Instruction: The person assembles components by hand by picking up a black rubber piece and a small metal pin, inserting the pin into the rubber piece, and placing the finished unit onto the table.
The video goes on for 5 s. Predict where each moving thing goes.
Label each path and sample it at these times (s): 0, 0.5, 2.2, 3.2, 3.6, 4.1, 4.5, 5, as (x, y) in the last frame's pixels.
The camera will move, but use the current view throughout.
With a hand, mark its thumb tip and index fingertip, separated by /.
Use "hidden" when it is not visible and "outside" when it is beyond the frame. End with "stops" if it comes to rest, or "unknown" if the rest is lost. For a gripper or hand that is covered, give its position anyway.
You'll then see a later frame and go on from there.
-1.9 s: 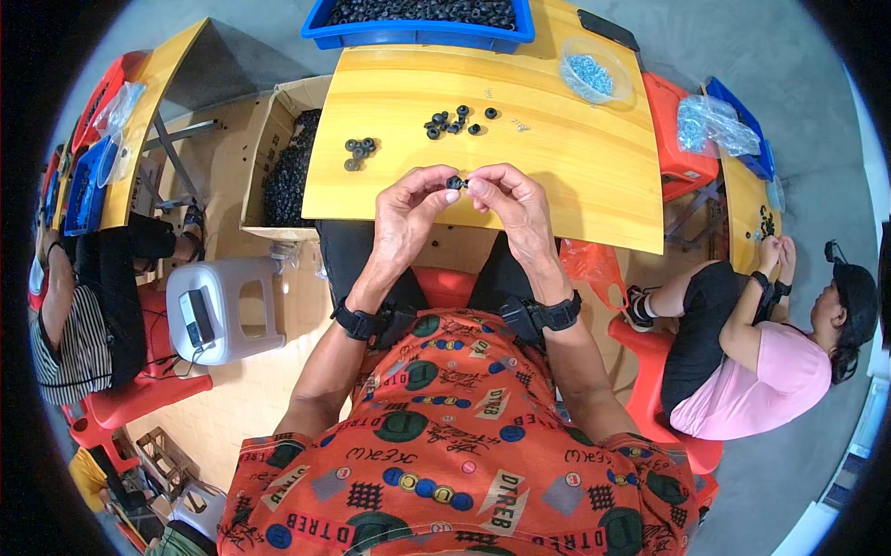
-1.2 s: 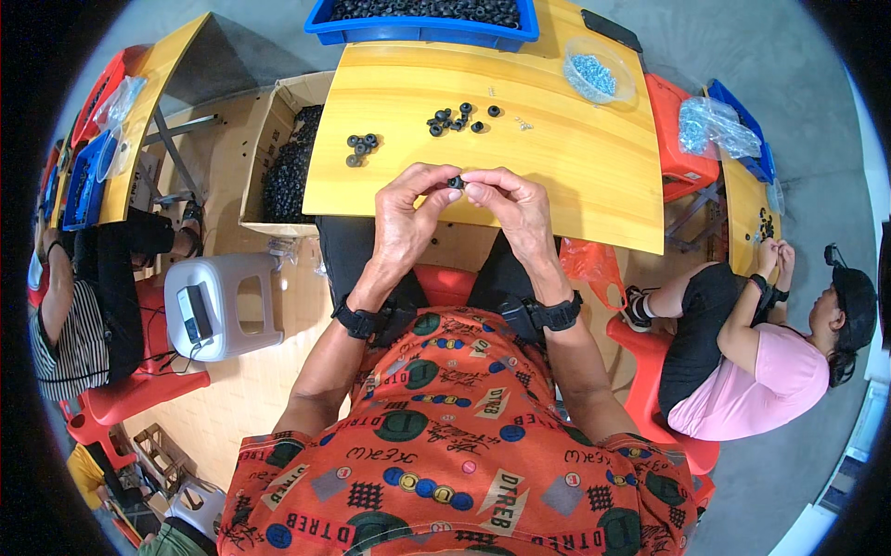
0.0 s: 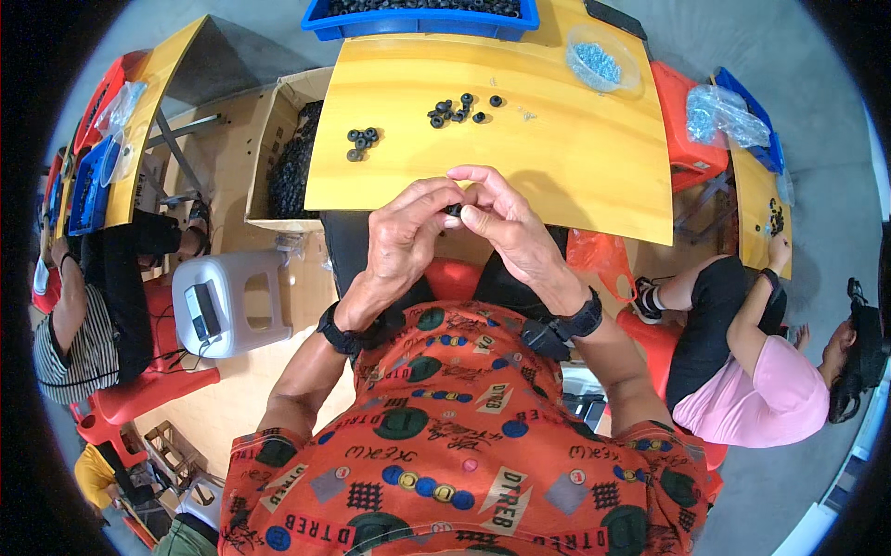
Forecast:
black round rubber piece: (454, 210) (461, 225) (331, 154) (349, 151) stops
black round rubber piece: (479, 117) (479, 117) (479, 117) (479, 117) (479, 117) (486, 125) (469, 147) (427, 158)
left hand: (442, 219)/(460, 199) (451, 234)/(466, 212) (333, 169)/(329, 147) (451, 131)/(452, 122) (457, 157)/(458, 147) (452, 151)/(452, 131) (461, 159)/(459, 142) (425, 169)/(424, 152)
right hand: (459, 213)/(449, 179) (469, 225)/(457, 198) (478, 193)/(473, 178) (493, 150)/(493, 142) (509, 135)/(510, 127) (481, 138)/(491, 115) (473, 162)/(481, 132) (532, 139)/(538, 123)

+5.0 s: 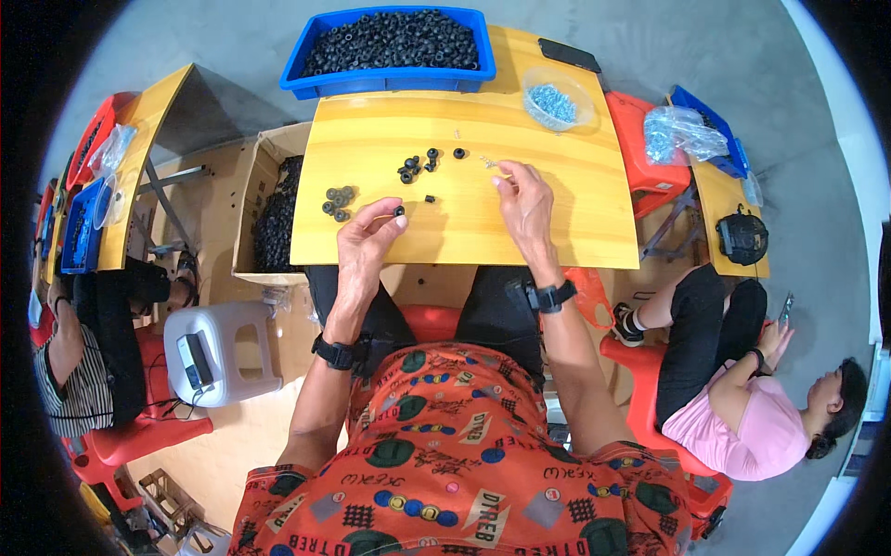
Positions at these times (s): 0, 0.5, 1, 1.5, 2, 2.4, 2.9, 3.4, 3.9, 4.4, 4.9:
black round rubber piece: (400, 211) (402, 219) (413, 216) (423, 225) (417, 233) (404, 229) (423, 225) (429, 231) (428, 232) (426, 236) (425, 246)
small black plug: (429, 199) (429, 199) (429, 199) (429, 199) (429, 199) (434, 212) (441, 230) (440, 232) (435, 231) (433, 235) hidden
small metal pin: hidden hidden (459, 193) (427, 225) (418, 233) (406, 229) (423, 225) hidden hidden hidden hidden
left hand: (399, 222)/(397, 206) (403, 232)/(402, 213) (415, 228)/(410, 209) (422, 238)/(421, 217) (417, 249)/(416, 230) (406, 242)/(402, 223) (422, 241)/(420, 221) (429, 246)/(426, 225) (428, 247)/(425, 225) (422, 250)/(423, 230) (421, 255)/(422, 238)
right hand: (496, 185)/(501, 169) (493, 177)/(496, 171) (463, 202)/(463, 196) (433, 230)/(434, 224) (434, 217)/(439, 211) (433, 207)/(431, 199) (450, 234)/(442, 225) (446, 235)/(446, 233) (440, 238)/(441, 233) (438, 241)/(435, 232) (439, 245)/(433, 235)

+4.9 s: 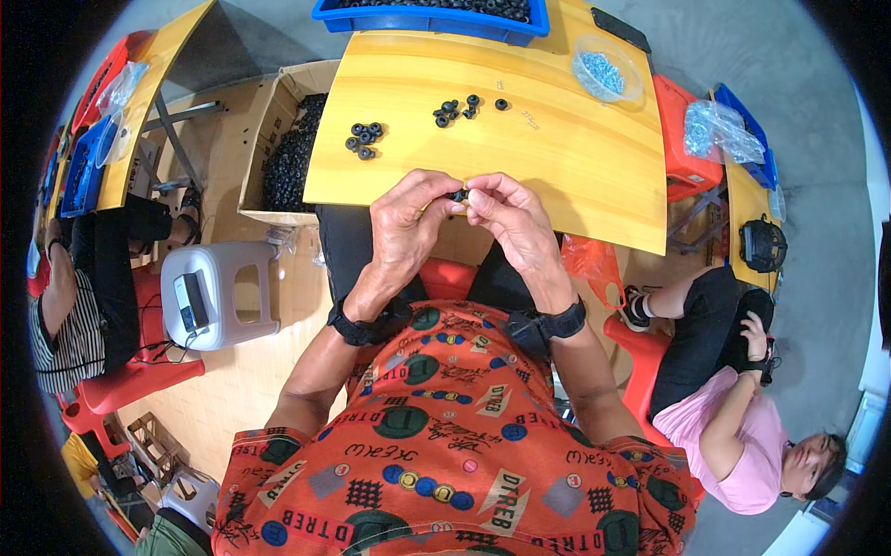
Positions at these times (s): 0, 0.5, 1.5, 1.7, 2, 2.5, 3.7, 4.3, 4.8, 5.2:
black round rubber piece: (457, 196) (455, 215) (468, 229) (469, 236) (466, 247) (457, 249) (444, 217) (449, 234) (453, 248) (458, 311)
left hand: (450, 205)/(456, 187) (443, 221)/(458, 204) (458, 238)/(472, 211) (459, 249)/(476, 218) (449, 251)/(477, 228) (433, 257)/(465, 234) (445, 229)/(447, 204) (453, 252)/(455, 225) (454, 260)/(465, 234) (449, 316)/(468, 295)
right hand: (472, 197)/(465, 185) (461, 219)/(450, 191) (480, 234)/(474, 196) (480, 244)/(477, 200) (469, 254)/(469, 211) (462, 250)/(454, 222) (459, 230)/(456, 215) (464, 238)/(460, 226) (462, 256)/(454, 208) (455, 317)/(457, 279)

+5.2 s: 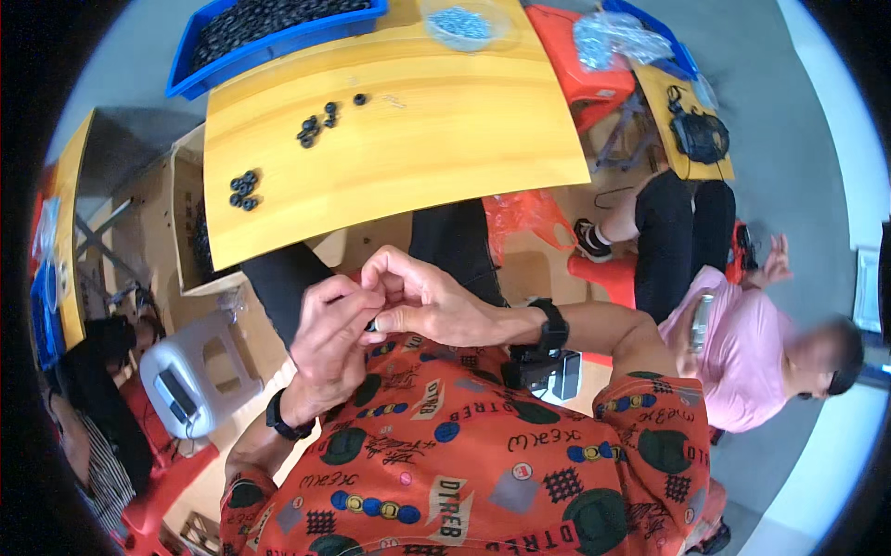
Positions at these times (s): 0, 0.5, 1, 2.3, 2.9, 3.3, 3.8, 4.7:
black round rubber piece: (372, 325) (247, 223) (238, 181) stops
black round rubber piece: (306, 142) (306, 142) (306, 142) hidden (309, 149) (334, 166) (334, 165) (308, 174)
left hand: (369, 331)/(376, 306) (248, 235)/(239, 219) (242, 182)/(230, 175) (317, 150)/(309, 136) (312, 163)/(310, 135) (335, 179)/(322, 158) (340, 185)/(329, 166) (319, 181)/(309, 168)
right hand: (372, 331)/(362, 294) (379, 224)/(365, 222) (375, 156)/(378, 157) (378, 158)/(381, 156) (381, 157)/(381, 154) (351, 165)/(350, 148) (347, 168)/(337, 165) (417, 113)/(418, 104)

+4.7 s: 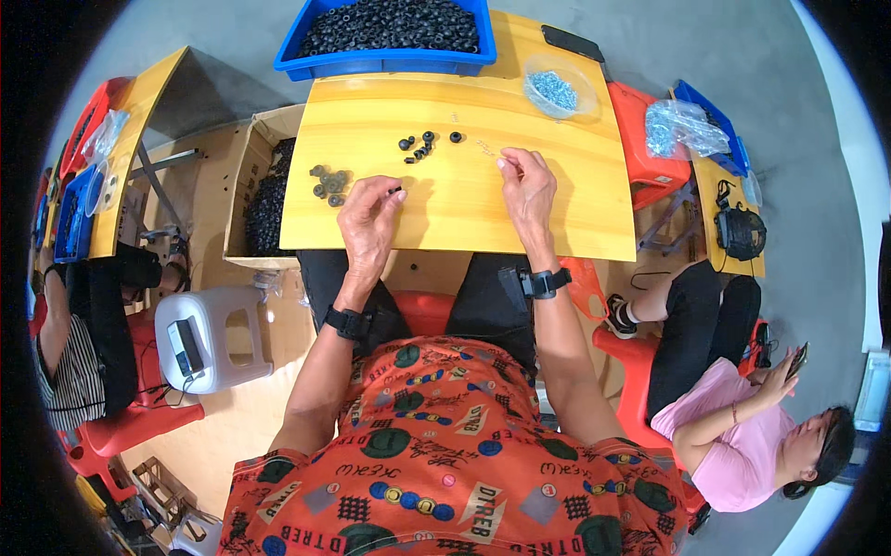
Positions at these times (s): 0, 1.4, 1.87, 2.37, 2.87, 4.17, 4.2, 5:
black round rubber piece: (394, 190) (427, 228) (406, 186) (392, 181) (406, 191) (429, 217) (429, 216) (427, 227)
small black plug: (409, 160) (409, 160) (409, 160) (409, 160) (432, 191) (436, 215) (435, 215) hidden
small metal pin: (498, 157) hidden (406, 186) (392, 181) (406, 191) hidden hidden hidden
left hand: (400, 200)/(394, 185) (425, 240)/(430, 221) (407, 201)/(404, 186) (392, 194)/(388, 181) (405, 205)/(400, 185) (425, 228)/(427, 210) (425, 229)/(428, 210) (424, 239)/(423, 216)
right hand: (500, 164)/(502, 155) (432, 231)/(437, 228) (470, 178)/(475, 177) (420, 163)/(417, 154) (436, 197)/(439, 187) (441, 217)/(442, 215) (441, 217)/(442, 216) (440, 224)/(433, 215)

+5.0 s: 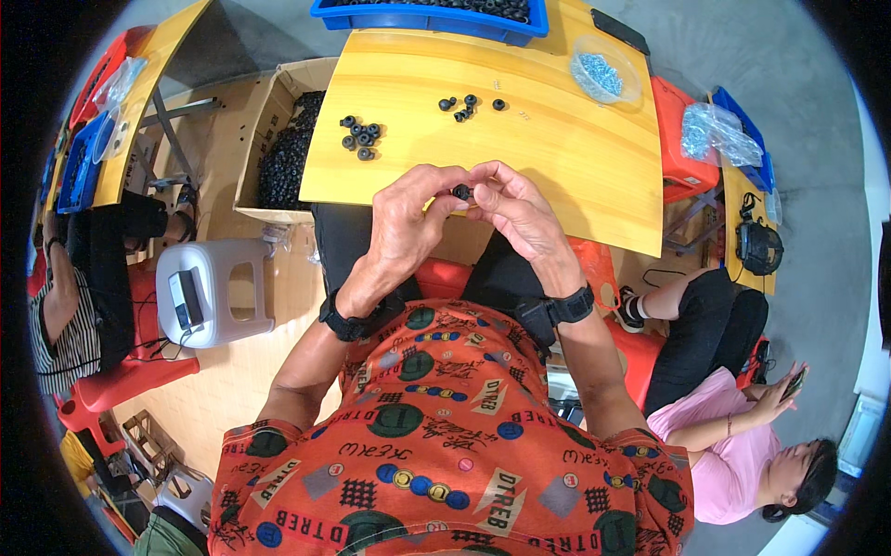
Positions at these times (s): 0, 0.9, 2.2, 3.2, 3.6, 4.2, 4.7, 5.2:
black round rubber piece: (462, 192) (465, 205) (335, 152) stops
black round rubber piece: (444, 104) (444, 104) (444, 104) (446, 139) (446, 148) (462, 160) (465, 166) (463, 186)
small metal pin: hidden hidden hidden (527, 124) (497, 137) (479, 164) (465, 169) hidden
left hand: (457, 203)/(460, 180) (453, 213)/(466, 192) (328, 166)/(324, 143) (439, 151)/(443, 132) (442, 161)/(439, 141) (455, 179)/(454, 152) (447, 171)/(457, 158) (447, 188)/(453, 174)
right hand: (476, 190)/(468, 180) (473, 204)/(465, 182) (496, 187)/(494, 183) (529, 132)/(531, 125) (501, 142)/(500, 135) (492, 167)/(486, 165) (472, 171)/(470, 171) (466, 180)/(472, 182)

